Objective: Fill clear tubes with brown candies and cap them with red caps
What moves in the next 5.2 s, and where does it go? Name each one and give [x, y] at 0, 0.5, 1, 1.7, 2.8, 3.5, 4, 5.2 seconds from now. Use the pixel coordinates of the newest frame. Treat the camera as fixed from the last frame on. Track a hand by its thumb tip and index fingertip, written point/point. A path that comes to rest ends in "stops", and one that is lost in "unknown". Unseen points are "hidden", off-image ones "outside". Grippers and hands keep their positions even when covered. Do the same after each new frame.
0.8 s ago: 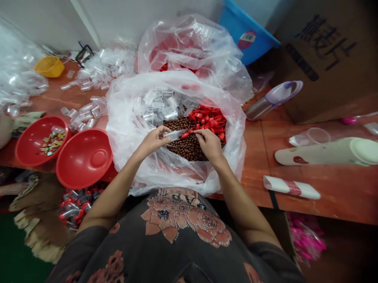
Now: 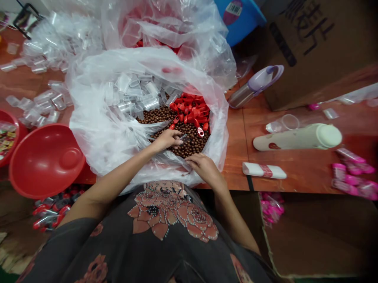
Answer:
clear plastic tube: [182, 139] [190, 136] [183, 136] [174, 141] [173, 147] [173, 148] [173, 149] [169, 157]
red cap: hidden hidden [200, 130] [191, 136] [189, 136] [188, 137] [187, 139] [169, 146]
left hand: [183, 143]/[185, 138] [190, 139]/[191, 135] [184, 140]/[182, 133] [174, 147]/[177, 138] [172, 152]/[176, 142] [171, 154]/[175, 144] [171, 154]/[175, 144] [173, 159]/[174, 150]
right hand: [189, 162]/[182, 162] [202, 144]/[198, 142] [199, 131]/[198, 126] [190, 137]/[189, 131] [188, 141]/[189, 126] [188, 144]/[189, 130] [188, 146]/[190, 131] [171, 161]/[172, 142]

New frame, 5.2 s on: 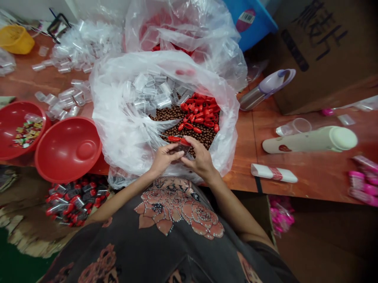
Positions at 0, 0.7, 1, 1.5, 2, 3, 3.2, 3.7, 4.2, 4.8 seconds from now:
clear plastic tube: [180, 151] [176, 160] [176, 161] [137, 149] [114, 149] [73, 149] stops
red cap: [180, 141] [176, 151] [176, 153] [139, 145] [116, 144] [74, 143] stops
clear plastic tube: hidden hidden hidden hidden hidden hidden [164, 102] [171, 102] [182, 130] [198, 130]
red cap: hidden hidden hidden hidden hidden [205, 130] [199, 127] [209, 120] [215, 139] [200, 150]
red cap: hidden hidden hidden hidden hidden [171, 116] [190, 141] stops
left hand: [184, 153]/[185, 145] [179, 147]/[187, 147] [178, 146]/[182, 141] [132, 141]/[135, 137] [76, 135]/[70, 128] [172, 120]/[175, 119] [163, 108]/[166, 104] [170, 107]/[172, 103] [182, 132]/[180, 126] [199, 138]/[196, 130]
right hand: [181, 155]/[185, 136] [174, 166]/[179, 145] [173, 167]/[173, 149] [174, 154]/[176, 136] [190, 131]/[190, 123] [201, 134]/[203, 122] [197, 131]/[197, 122] [207, 124]/[213, 111] [211, 138]/[219, 130] [204, 152]/[200, 142]

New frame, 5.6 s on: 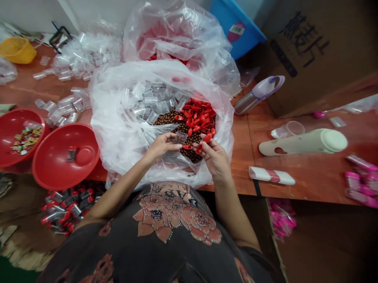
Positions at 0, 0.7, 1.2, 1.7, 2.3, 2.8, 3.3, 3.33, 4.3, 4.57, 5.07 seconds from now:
clear plastic tube: [180, 138] [185, 146] [186, 147] [186, 147] [183, 154] [173, 145] [179, 152] [179, 152] [181, 155] [182, 150] [181, 149]
red cap: [206, 140] [193, 141] [191, 142] [189, 141] [184, 146] [175, 137] [182, 145] [182, 145] [184, 148] [185, 142] [183, 140]
left hand: [183, 148]/[183, 139] [186, 151]/[189, 145] [185, 153]/[189, 145] [185, 153]/[189, 146] [180, 137]/[189, 140] [169, 126]/[181, 137] [182, 134]/[189, 151] [182, 134]/[189, 151] [179, 133]/[190, 152] [177, 129]/[191, 145] [176, 130]/[191, 138]
right hand: [202, 143]/[202, 135] [198, 140]/[202, 137] [192, 148]/[192, 140] [183, 156]/[187, 141] [179, 162]/[182, 141] [196, 141]/[192, 140] [184, 144]/[179, 143] [184, 144]/[179, 143] [186, 147]/[180, 143] [193, 140]/[185, 136] [194, 143]/[190, 137]

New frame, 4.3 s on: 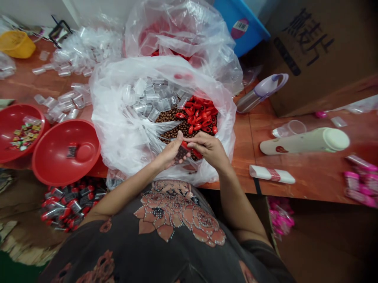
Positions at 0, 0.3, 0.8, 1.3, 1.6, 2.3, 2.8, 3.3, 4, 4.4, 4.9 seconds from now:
clear plastic tube: [182, 153] [183, 148] [182, 146] [183, 150] [179, 155] [76, 151] stops
red cap: [185, 145] [186, 139] [185, 138] [186, 141] [180, 147] [79, 145] stops
clear plastic tube: hidden hidden hidden hidden hidden hidden [157, 112] [191, 144] [205, 136] [185, 134] [179, 137]
red cap: hidden hidden hidden hidden hidden [184, 144] [207, 137] [216, 135] [222, 132] [195, 135] [203, 135]
left hand: [181, 129]/[191, 149] [179, 126]/[193, 142] [178, 126]/[193, 134] [186, 129]/[190, 150] [183, 136]/[191, 141] [135, 109]/[136, 113] [157, 116]/[156, 110] [193, 147]/[192, 146] [208, 139]/[204, 136] [188, 138]/[188, 132] [180, 143]/[182, 135]
right hand: [188, 143]/[182, 140] [195, 137]/[187, 132] [196, 140]/[192, 134] [177, 158]/[184, 135] [173, 163]/[177, 140] [185, 145]/[183, 140] [205, 138]/[204, 131] [213, 138]/[213, 132] [224, 135]/[226, 134] [200, 137]/[198, 132] [206, 135]/[204, 128]

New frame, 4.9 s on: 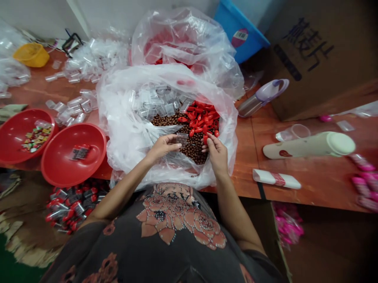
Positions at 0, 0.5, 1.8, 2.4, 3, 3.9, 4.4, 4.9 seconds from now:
clear plastic tube: [182, 140] [194, 146] [191, 139] [191, 142] [190, 142] [177, 155] [176, 159] hidden
red cap: [206, 138] [220, 139] [195, 130] [193, 133] [192, 134] [178, 147] [176, 150] hidden
left hand: [182, 146]/[185, 138] [196, 151]/[196, 151] [190, 144]/[191, 136] [189, 147]/[191, 138] [189, 147]/[187, 139] [176, 134]/[190, 146] [172, 140]/[181, 149] [68, 123]/[74, 131]
right hand: [208, 139]/[206, 132] [223, 142]/[219, 139] [198, 134]/[197, 128] [195, 137]/[192, 131] [182, 152]/[189, 130] [178, 161]/[182, 142] [171, 163]/[171, 145] [183, 150]/[183, 137]

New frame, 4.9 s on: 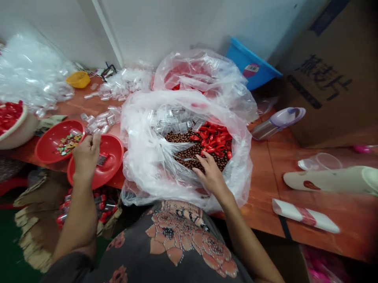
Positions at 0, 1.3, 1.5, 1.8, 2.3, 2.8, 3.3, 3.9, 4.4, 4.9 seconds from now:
clear plastic tube: hidden [196, 152] [204, 150] [205, 150] [201, 156] [202, 168] [200, 171] [199, 171] [199, 173] [190, 181]
red cap: hidden [215, 137] [235, 150] [226, 171] [214, 167] [218, 157] [216, 151] [203, 165] [202, 165] [194, 170]
left hand: [100, 134]/[102, 140] [198, 158]/[194, 156] [207, 155]/[199, 155] [210, 154]/[204, 151] [204, 162]/[203, 154] [201, 177]/[203, 165] [200, 179]/[202, 169] [201, 179]/[203, 170] [193, 157]/[201, 168] [195, 158]/[203, 170]
right hand: [195, 167]/[195, 155] [214, 138]/[217, 130] [229, 151]/[237, 140] [218, 169]/[221, 168] [215, 171]/[212, 163] [220, 159]/[220, 148] [216, 161]/[216, 149] [198, 176]/[201, 156] [193, 180]/[198, 162] [187, 186]/[189, 170]

